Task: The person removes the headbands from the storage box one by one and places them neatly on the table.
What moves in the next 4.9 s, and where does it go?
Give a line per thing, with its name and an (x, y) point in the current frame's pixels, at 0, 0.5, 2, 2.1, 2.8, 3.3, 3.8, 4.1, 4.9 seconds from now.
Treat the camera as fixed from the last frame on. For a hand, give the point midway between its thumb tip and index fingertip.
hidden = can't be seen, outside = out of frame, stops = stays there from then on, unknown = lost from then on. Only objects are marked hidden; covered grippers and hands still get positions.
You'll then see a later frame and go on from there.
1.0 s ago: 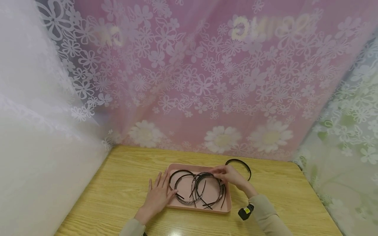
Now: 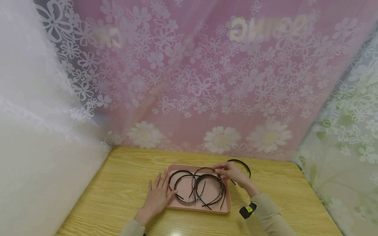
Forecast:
black toothed headband: (209, 184) (212, 180) (235, 177) (237, 178) (250, 177) (261, 179) (268, 183) (269, 185) (271, 179)
right hand: (218, 169) (222, 165) (245, 161) (247, 162) (261, 162) (270, 164) (274, 166) (275, 168) (278, 164)

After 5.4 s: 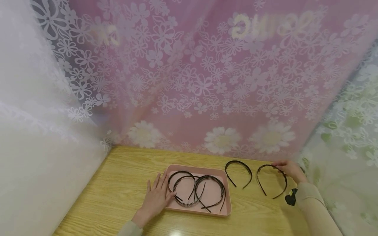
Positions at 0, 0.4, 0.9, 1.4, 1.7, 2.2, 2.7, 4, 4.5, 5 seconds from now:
right hand: (278, 164) (274, 165) (274, 165) (274, 166) (272, 160) (263, 158) (252, 160) (218, 173) (217, 178) (219, 178)

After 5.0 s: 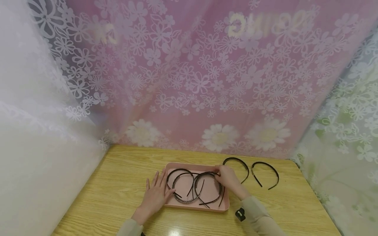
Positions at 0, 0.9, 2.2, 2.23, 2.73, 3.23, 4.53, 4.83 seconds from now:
black toothed headband: (210, 188) (217, 179) (228, 172) (229, 172) (236, 174) (243, 179) (247, 196) (247, 200)
right hand: (217, 174) (226, 164) (240, 158) (241, 158) (248, 160) (255, 164) (259, 181) (257, 185)

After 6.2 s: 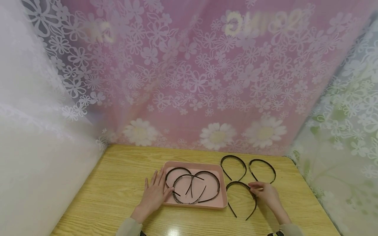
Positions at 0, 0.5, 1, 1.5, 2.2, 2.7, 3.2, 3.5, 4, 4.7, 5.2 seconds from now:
black toothed headband: (206, 186) (206, 186) (206, 186) (206, 186) (206, 186) (206, 186) (204, 187) (203, 188) (204, 185) (210, 186) (217, 177)
right hand: (253, 186) (252, 179) (246, 173) (233, 168) (214, 169) (210, 170) (211, 172) (212, 173) (215, 170) (219, 170) (224, 161)

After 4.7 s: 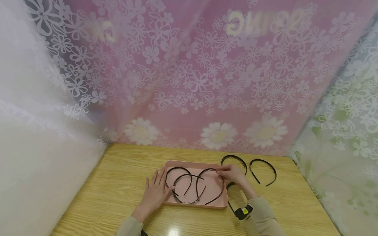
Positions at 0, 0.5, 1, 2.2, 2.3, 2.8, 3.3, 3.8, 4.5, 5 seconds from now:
black toothed headband: (210, 186) (218, 177) (222, 169) (228, 172) (229, 173) (236, 174) (245, 177) (254, 181) (266, 184) (271, 186)
right hand: (220, 170) (225, 161) (231, 153) (239, 155) (240, 156) (246, 158) (254, 160) (263, 163) (274, 166) (278, 168)

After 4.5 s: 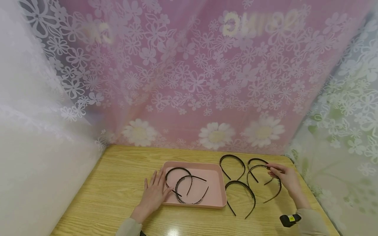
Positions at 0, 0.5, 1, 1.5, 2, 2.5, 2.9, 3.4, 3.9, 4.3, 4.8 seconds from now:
black toothed headband: (264, 183) (268, 184) (274, 189) (275, 195) (275, 201) (273, 203) (272, 201) stops
right hand: (271, 165) (275, 167) (278, 170) (277, 176) (275, 182) (275, 184) (275, 184) (277, 180) (277, 170) (266, 165) (245, 161)

